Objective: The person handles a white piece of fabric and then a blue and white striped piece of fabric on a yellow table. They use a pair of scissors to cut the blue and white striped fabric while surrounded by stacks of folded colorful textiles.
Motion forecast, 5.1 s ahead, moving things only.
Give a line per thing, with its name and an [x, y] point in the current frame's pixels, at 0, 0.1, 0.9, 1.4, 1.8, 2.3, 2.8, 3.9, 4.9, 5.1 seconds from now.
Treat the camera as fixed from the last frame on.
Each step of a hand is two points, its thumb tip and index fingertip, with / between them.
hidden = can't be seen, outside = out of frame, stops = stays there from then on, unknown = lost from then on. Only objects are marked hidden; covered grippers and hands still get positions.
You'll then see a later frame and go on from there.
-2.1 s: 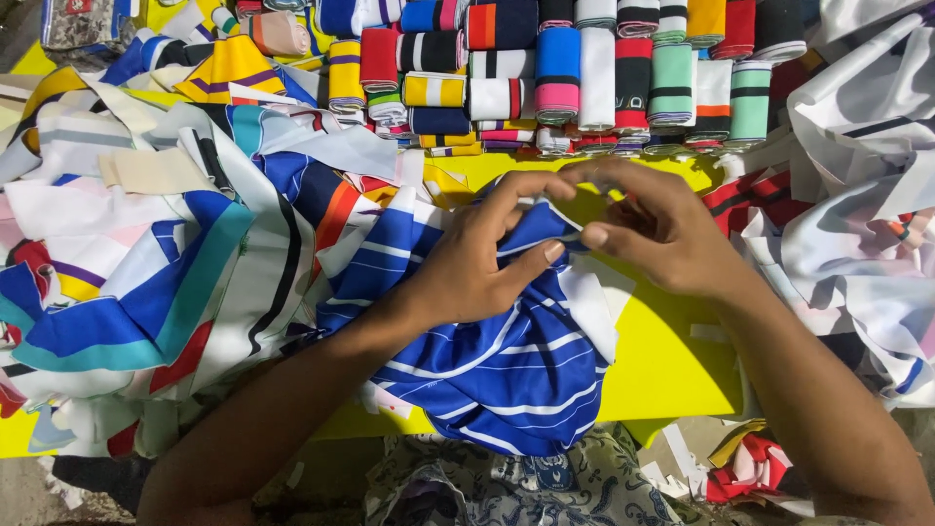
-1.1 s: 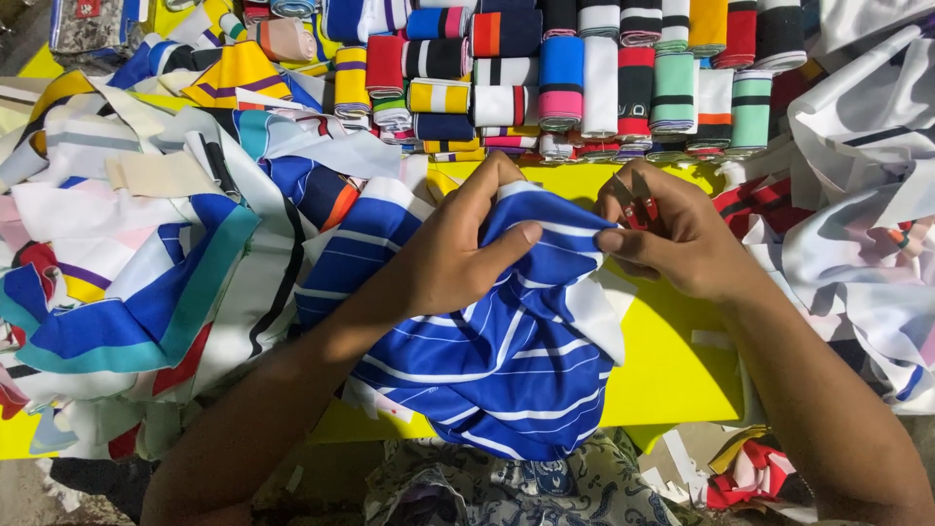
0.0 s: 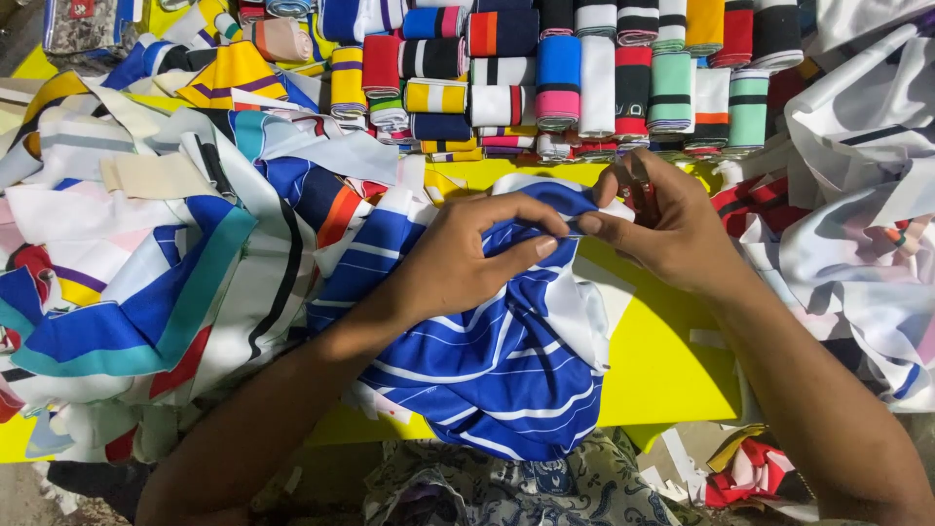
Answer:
red-handled thread scissors: [637, 194] [638, 194] [619, 178] [612, 214] [592, 229] stops
left hand: [549, 239]/[566, 231] [550, 247]/[565, 233] [552, 240]/[560, 225] [546, 233]/[552, 216] [552, 238]/[557, 209] [552, 237]/[557, 208] [551, 239]/[558, 212] [550, 235]/[561, 201] stops
right hand: [590, 224]/[596, 194] [588, 223]/[596, 193] [628, 190]/[603, 182] [592, 225]/[578, 211] [617, 210]/[594, 255] [589, 246]/[579, 236] [579, 245]/[569, 225] [588, 233]/[571, 217] stops

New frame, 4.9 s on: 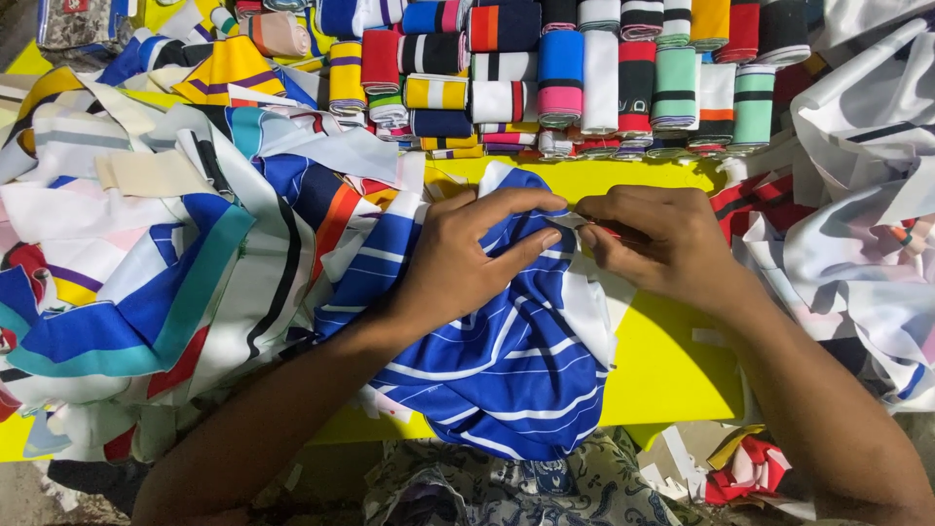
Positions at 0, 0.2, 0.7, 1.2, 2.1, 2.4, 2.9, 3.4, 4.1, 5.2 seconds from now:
left hand: [555, 234]/[565, 200] [555, 234]/[565, 200] [555, 234]/[566, 200] [554, 235]/[567, 199] [556, 235]/[567, 201] [559, 235]/[570, 200] [558, 240]/[568, 196] [548, 225]/[557, 219] [543, 226]/[541, 214] [553, 232]/[559, 205]

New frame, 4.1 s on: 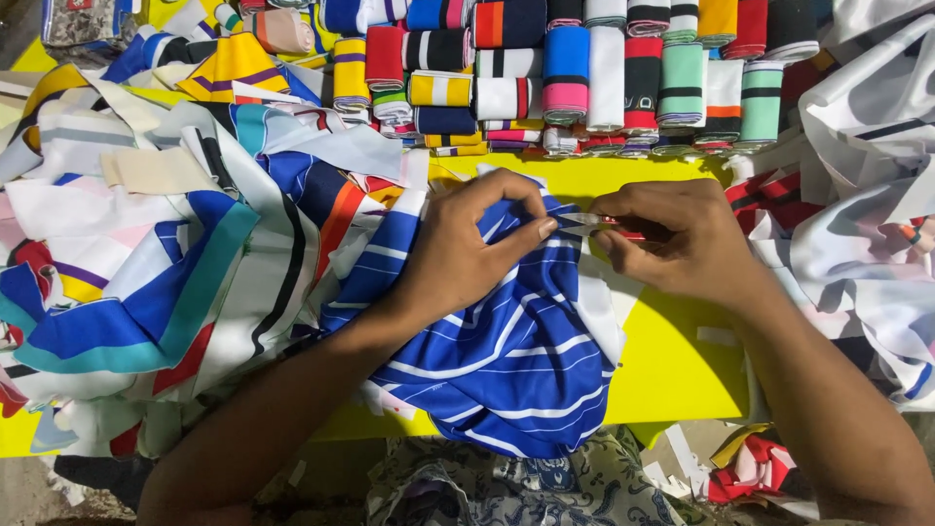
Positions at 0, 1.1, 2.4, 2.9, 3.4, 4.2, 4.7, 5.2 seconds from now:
left hand: [549, 223]/[546, 212] [558, 230]/[564, 202] [542, 217]/[566, 201] [526, 202]/[565, 202] [538, 215]/[560, 211] [554, 221]/[561, 196] [558, 228]/[569, 201] [563, 237]/[575, 209]

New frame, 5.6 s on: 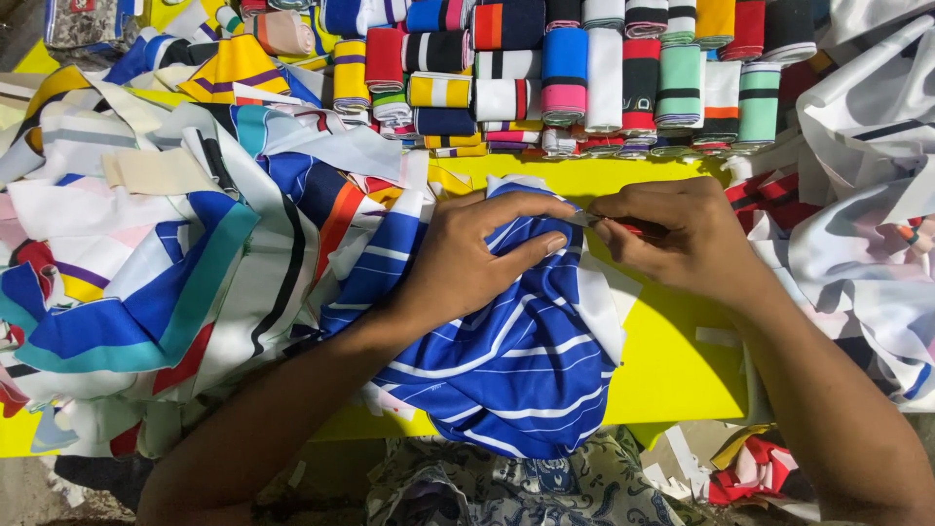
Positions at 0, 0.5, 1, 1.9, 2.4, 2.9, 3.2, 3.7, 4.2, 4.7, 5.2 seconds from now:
left hand: [561, 237]/[573, 208] [560, 234]/[568, 195] [544, 218]/[549, 204] [544, 213]/[552, 204] [554, 228]/[555, 204] [554, 230]/[557, 201] [556, 230]/[562, 199] [556, 232]/[562, 194] [562, 244]/[575, 209] stops

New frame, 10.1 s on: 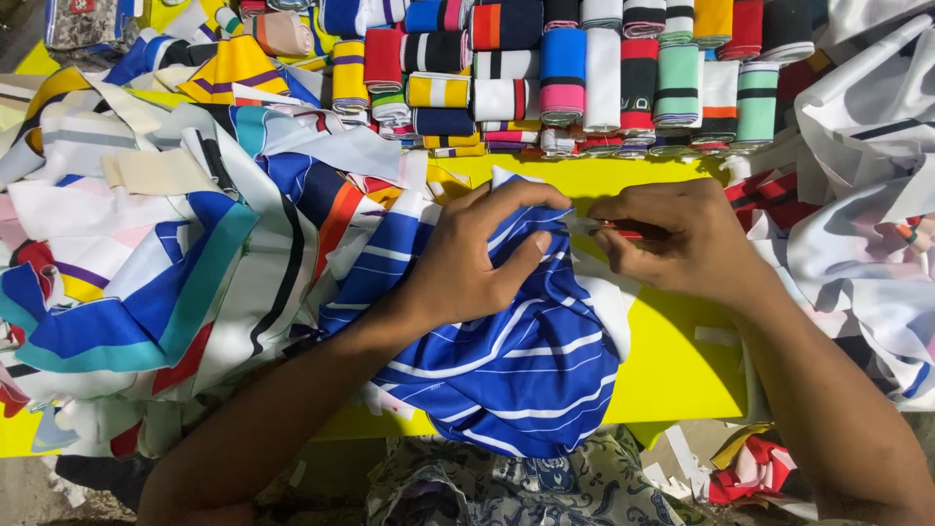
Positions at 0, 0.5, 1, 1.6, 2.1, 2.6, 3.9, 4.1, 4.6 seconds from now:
left hand: [545, 237]/[568, 204] [545, 227]/[550, 209] [526, 210]/[551, 216] [549, 230]/[555, 203] [552, 228]/[558, 211] [555, 233]/[565, 206] [557, 239]/[573, 204] [559, 240]/[576, 209] [555, 243]/[576, 212]

